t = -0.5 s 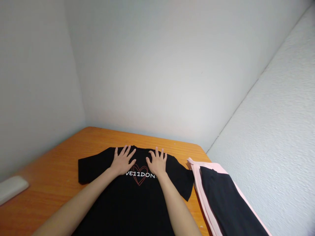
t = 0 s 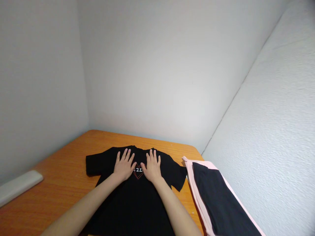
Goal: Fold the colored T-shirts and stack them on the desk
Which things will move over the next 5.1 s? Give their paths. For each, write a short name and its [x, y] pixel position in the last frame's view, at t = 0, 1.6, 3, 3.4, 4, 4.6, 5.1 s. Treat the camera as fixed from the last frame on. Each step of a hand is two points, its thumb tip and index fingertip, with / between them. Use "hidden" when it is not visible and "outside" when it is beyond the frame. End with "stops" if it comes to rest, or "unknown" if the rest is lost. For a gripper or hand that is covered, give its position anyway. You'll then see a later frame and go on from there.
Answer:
black T-shirt with heart print: [135, 190] [133, 190] [118, 195] [117, 195] [118, 187] [125, 190] [125, 193]
left hand: [136, 161]/[134, 153] [166, 224]/[167, 215] unknown
right hand: [143, 162]/[147, 153] [169, 162]/[168, 160] [116, 154]/[118, 156] [109, 152]/[107, 152] [106, 175]/[118, 159] [114, 174]/[120, 158] [114, 177]/[116, 162]

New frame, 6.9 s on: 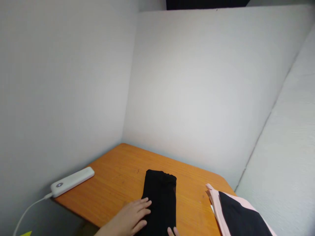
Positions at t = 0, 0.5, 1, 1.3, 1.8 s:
black T-shirt with heart print: [159, 203] [159, 210] [163, 208] [162, 205] [163, 198]
left hand: [146, 224]/[155, 214] [135, 232]/[148, 230] [149, 198]/[150, 206] [148, 195]/[144, 199] [158, 205]/[159, 188]

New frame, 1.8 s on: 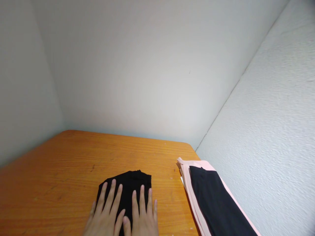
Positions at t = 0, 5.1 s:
black T-shirt with heart print: [127, 200] [15, 152]
pile of dark, pink and yellow folded shirts: [214, 200] [57, 131]
left hand: [119, 212]/[121, 188] [29, 151]/[22, 148]
right hand: [124, 217]/[133, 192] [39, 51]/[62, 73]

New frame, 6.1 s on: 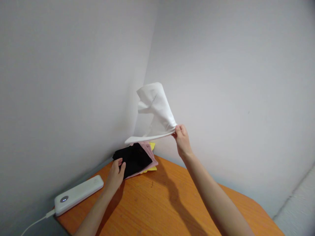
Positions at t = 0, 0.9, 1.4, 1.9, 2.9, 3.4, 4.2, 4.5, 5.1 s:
black T-shirt with heart print: [130, 161] [139, 163] [133, 156] [127, 157] [127, 157] [127, 157] [127, 157] [127, 157] [134, 157]
pile of dark, pink and yellow folded shirts: [147, 157] [155, 158] [149, 155] [145, 154] [145, 154] [145, 154] [145, 154] [145, 154] [146, 150]
white T-shirt: [155, 115] outside hidden hidden outside outside outside outside [194, 231]
left hand: [123, 163]/[122, 160] outside [154, 168]/[151, 161] [181, 209]/[175, 217] outside unknown
right hand: [178, 125]/[177, 131] outside unknown

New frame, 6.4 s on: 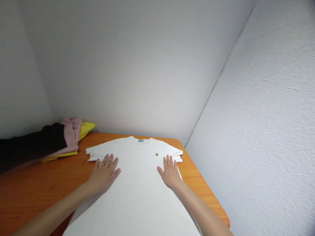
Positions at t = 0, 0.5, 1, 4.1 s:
white T-shirt: [138, 182] [138, 182] [138, 182] [111, 188]
left hand: [118, 170]/[117, 159] [116, 178]/[114, 166] [111, 209]/[114, 186] unknown
right hand: [159, 167]/[165, 158] [162, 176]/[169, 165] [183, 207]/[186, 193] [102, 133]/[105, 133]

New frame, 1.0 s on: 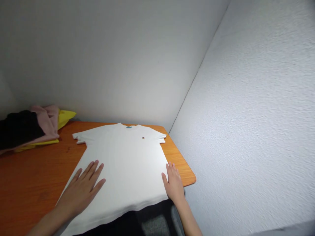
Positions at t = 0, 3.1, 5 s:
white T-shirt: [125, 167] [100, 169] [99, 162]
right hand: [164, 173]/[167, 164] [85, 120]/[88, 120] [106, 133]/[107, 128]

